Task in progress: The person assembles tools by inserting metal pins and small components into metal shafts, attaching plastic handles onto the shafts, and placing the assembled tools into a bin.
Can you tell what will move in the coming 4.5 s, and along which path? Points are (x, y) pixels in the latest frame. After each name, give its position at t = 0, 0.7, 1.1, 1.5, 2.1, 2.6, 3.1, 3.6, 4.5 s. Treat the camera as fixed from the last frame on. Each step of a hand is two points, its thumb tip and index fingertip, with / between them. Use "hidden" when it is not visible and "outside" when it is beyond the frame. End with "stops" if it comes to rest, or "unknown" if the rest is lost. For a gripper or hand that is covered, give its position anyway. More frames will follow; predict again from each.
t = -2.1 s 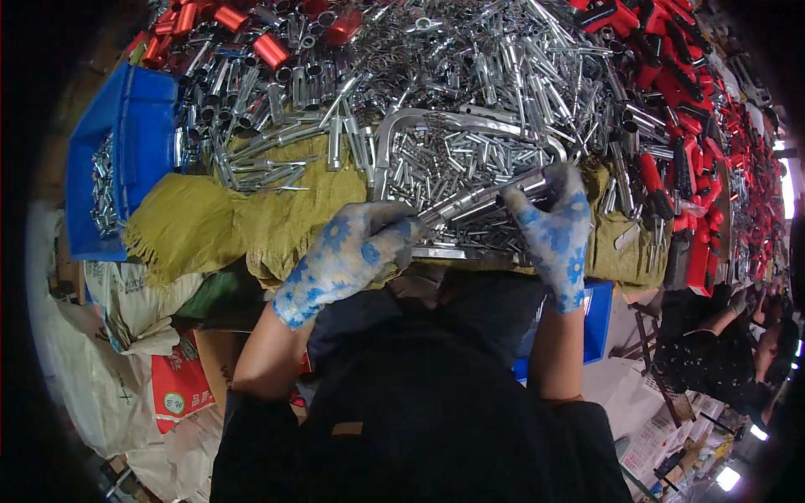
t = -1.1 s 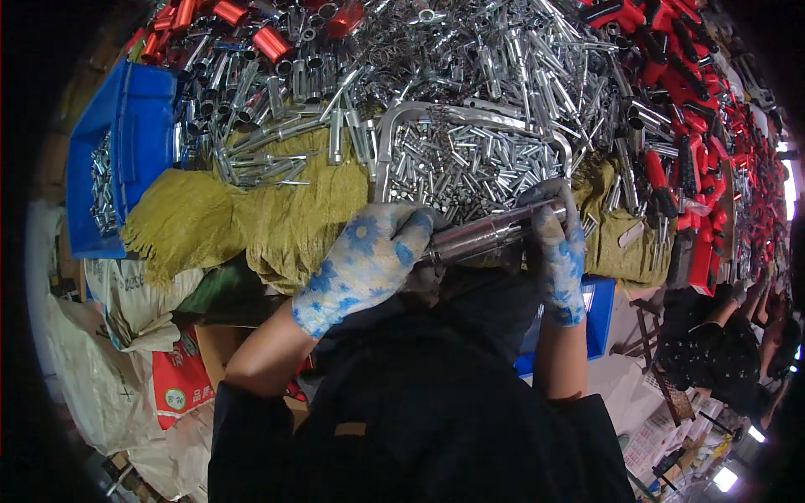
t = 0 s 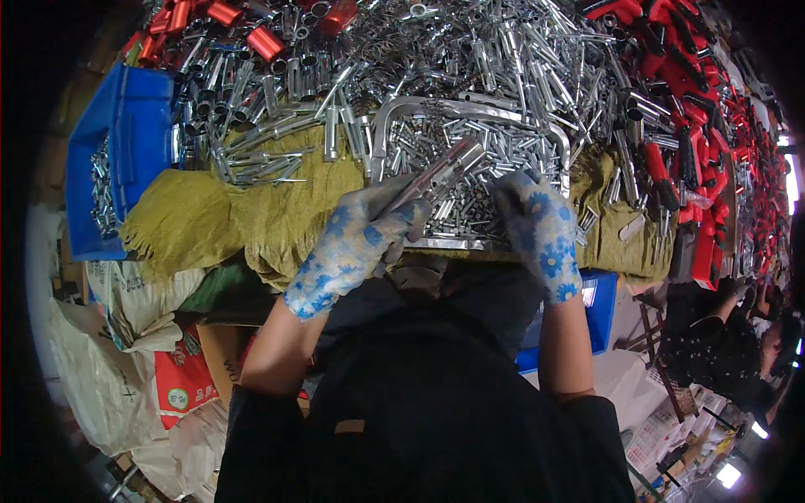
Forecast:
chrome metal shaft assembly: (434, 180) (453, 189) (459, 189) (519, 186) (528, 224) (526, 224) (521, 223) (532, 216) (535, 234)
left hand: (419, 205)/(419, 196) (444, 226)/(438, 192) (450, 225)/(438, 182) (486, 214)/(483, 186) (469, 194)/(471, 174) (458, 207)/(469, 190) (504, 205)/(497, 192) (492, 209)/(495, 193) (516, 227)/(505, 220)
right hand: (506, 194)/(509, 187) (485, 208)/(489, 203) (476, 199)/(490, 191) (537, 193)/(514, 179) (565, 213)/(523, 201) (580, 209)/(527, 189) (551, 217)/(530, 183) (541, 216)/(536, 188) (562, 214)/(515, 223)

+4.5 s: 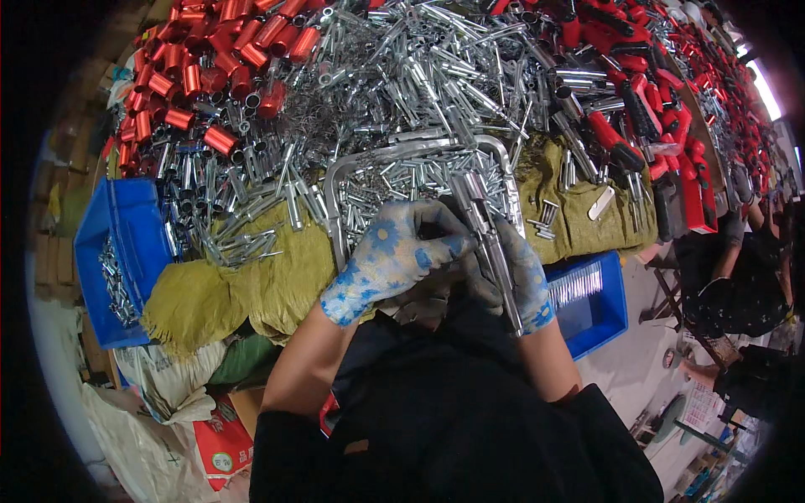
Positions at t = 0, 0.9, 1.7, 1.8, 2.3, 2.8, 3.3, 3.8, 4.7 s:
chrome metal shaft assembly: (488, 246) (519, 222) (489, 243) (476, 244) (426, 264) (426, 291) (480, 319) (489, 290) hidden
red metal sleeve: (220, 140) (220, 140) (226, 138) (235, 144) (376, 225) (384, 248) (460, 276) (475, 227) (562, 214)
left hand: (463, 246)/(454, 242) (494, 242)/(469, 220) (218, 149)/(201, 138) (245, 145)/(231, 137) (356, 244)/(349, 216) (342, 234)/(350, 205) (426, 266)/(436, 237) (390, 213)/(392, 182) (595, 173)/(609, 140)
right hand: (510, 219)/(464, 242) (540, 214)/(505, 211) (503, 206)/(471, 205) (501, 214)/(469, 218) (440, 283)/(419, 286) (440, 303)/(423, 292) (464, 252)/(432, 271) (483, 234)/(464, 239) (564, 225)/(554, 222)

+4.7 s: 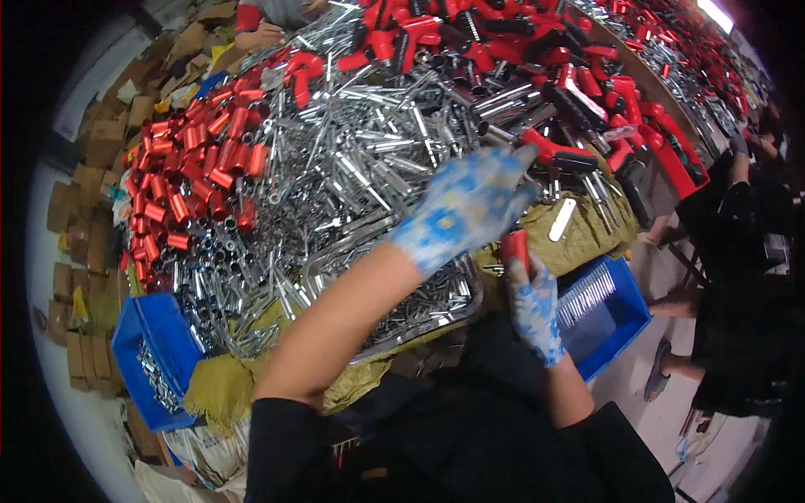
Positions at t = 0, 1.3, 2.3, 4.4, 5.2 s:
chrome metal shaft assembly: hidden hidden (400, 416) hidden (505, 312)
red metal sleeve: (516, 249) (360, 344) (339, 386) (399, 316) (575, 269)
red and black plastic pistol handle: (553, 152) (301, 250) (267, 301) (381, 179) (620, 239)
left hand: (525, 202)/(532, 162) (315, 266)/(287, 224) (225, 312)/(296, 254) (373, 197)/(377, 183) (459, 134)/(456, 124)
right hand: (512, 262)/(511, 258) (383, 347)/(391, 308) (397, 354)/(369, 388) (401, 339)/(413, 315) (543, 300)/(506, 299)

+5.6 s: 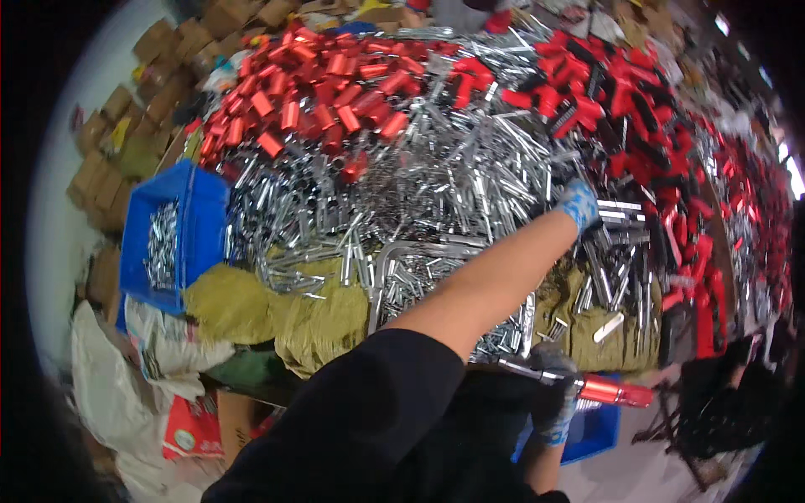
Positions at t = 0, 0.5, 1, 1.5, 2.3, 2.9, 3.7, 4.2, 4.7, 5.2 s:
chrome metal shaft assembly: (538, 373) (575, 363) (520, 341) (484, 348) (517, 324) (481, 336) (497, 340) (498, 364) (503, 365) (513, 361)
red metal sleeve: (600, 391) (612, 406) (568, 377) (544, 383) (571, 360) (554, 357) (557, 366) (563, 384) (562, 384) (572, 367)
red and black plastic pistol handle: (635, 396) (631, 431) (592, 396) (574, 403) (600, 384) (586, 367) (587, 376) (599, 396) (595, 395) (603, 377)
ribbed chrome end cap: hidden hidden hidden hidden hidden hidden hidden (425, 344) (435, 348) (448, 355)
left hand: (585, 213)/(582, 208) (578, 218)/(585, 193) (428, 314)/(432, 297) (413, 327)/(424, 312) (424, 303)/(430, 281) (374, 357)/(387, 321) (165, 215)/(166, 212) (417, 354)/(420, 331) (421, 361)/(439, 328) (442, 383)/(459, 304)
right hand: (569, 389)/(541, 359) (604, 377)/(578, 342) (525, 352)/(514, 323) (483, 359)/(484, 333) (540, 329)/(525, 305) (482, 337)/(483, 329) (486, 344)/(498, 328) (477, 373)/(491, 346) (480, 372)/(496, 348) (489, 363)/(500, 347)

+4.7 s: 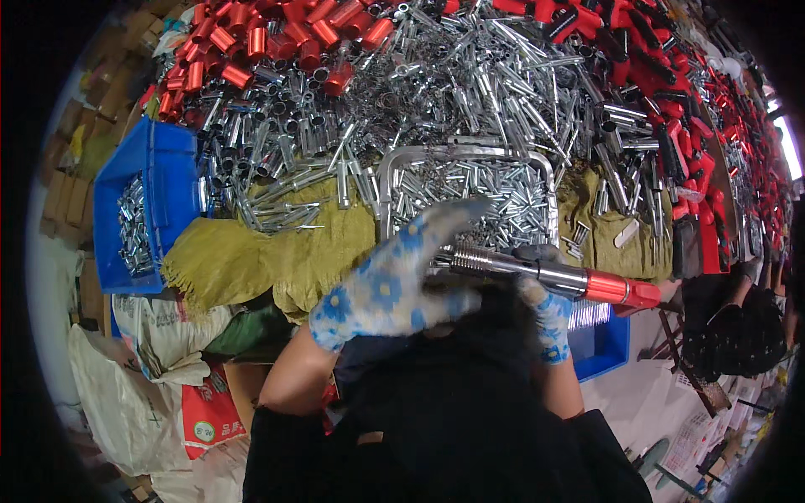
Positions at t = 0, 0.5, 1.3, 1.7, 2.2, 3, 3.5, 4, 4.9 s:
chrome metal shaft assembly: (541, 272) (548, 266) (496, 331) hidden hidden hidden hidden hidden hidden
red metal sleeve: (606, 287) (611, 269) (544, 340) hidden hidden hidden hidden hidden hidden
red and black plastic pistol handle: (642, 297) (644, 278) (613, 357) (493, 302) hidden hidden hidden hidden hidden
ribbed chrome end cap: (468, 258) (482, 265) (468, 324) hidden hidden hidden hidden hidden hidden
left hand: (459, 274)/(479, 229) (485, 297)/(497, 199) (474, 343)/(483, 326) (436, 299)/(440, 287) (435, 295)/(437, 280) (493, 300)/(493, 268) (498, 296)/(499, 264) (494, 295)/(492, 264) (491, 289)/(484, 259)
right hand: (519, 281)/(528, 254) (525, 270)/(530, 253) (558, 339)/(542, 331) (486, 316)/(492, 300) (470, 306)/(476, 294) (438, 319)/(438, 299) (441, 305)/(443, 291) (440, 306)/(444, 282) (446, 293)/(448, 276)

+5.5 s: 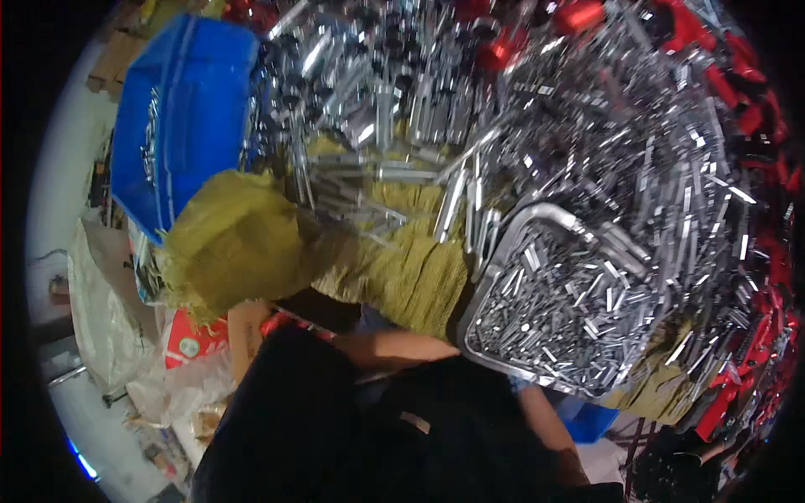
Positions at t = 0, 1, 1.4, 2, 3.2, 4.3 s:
chrome metal tube: hidden hidden hidden hidden (571, 253) (514, 373)
left hand: (476, 371)/(486, 341) (536, 400)/(548, 368) (453, 419)/(442, 402) (271, 369)/(270, 350) (544, 275)/(541, 265) (513, 407)/(517, 345)
right hand: (490, 341)/(498, 320) (491, 310)/(502, 291) (500, 353)/(498, 337) (498, 395)/(487, 381) (685, 194)/(699, 177) (563, 370)/(566, 357)

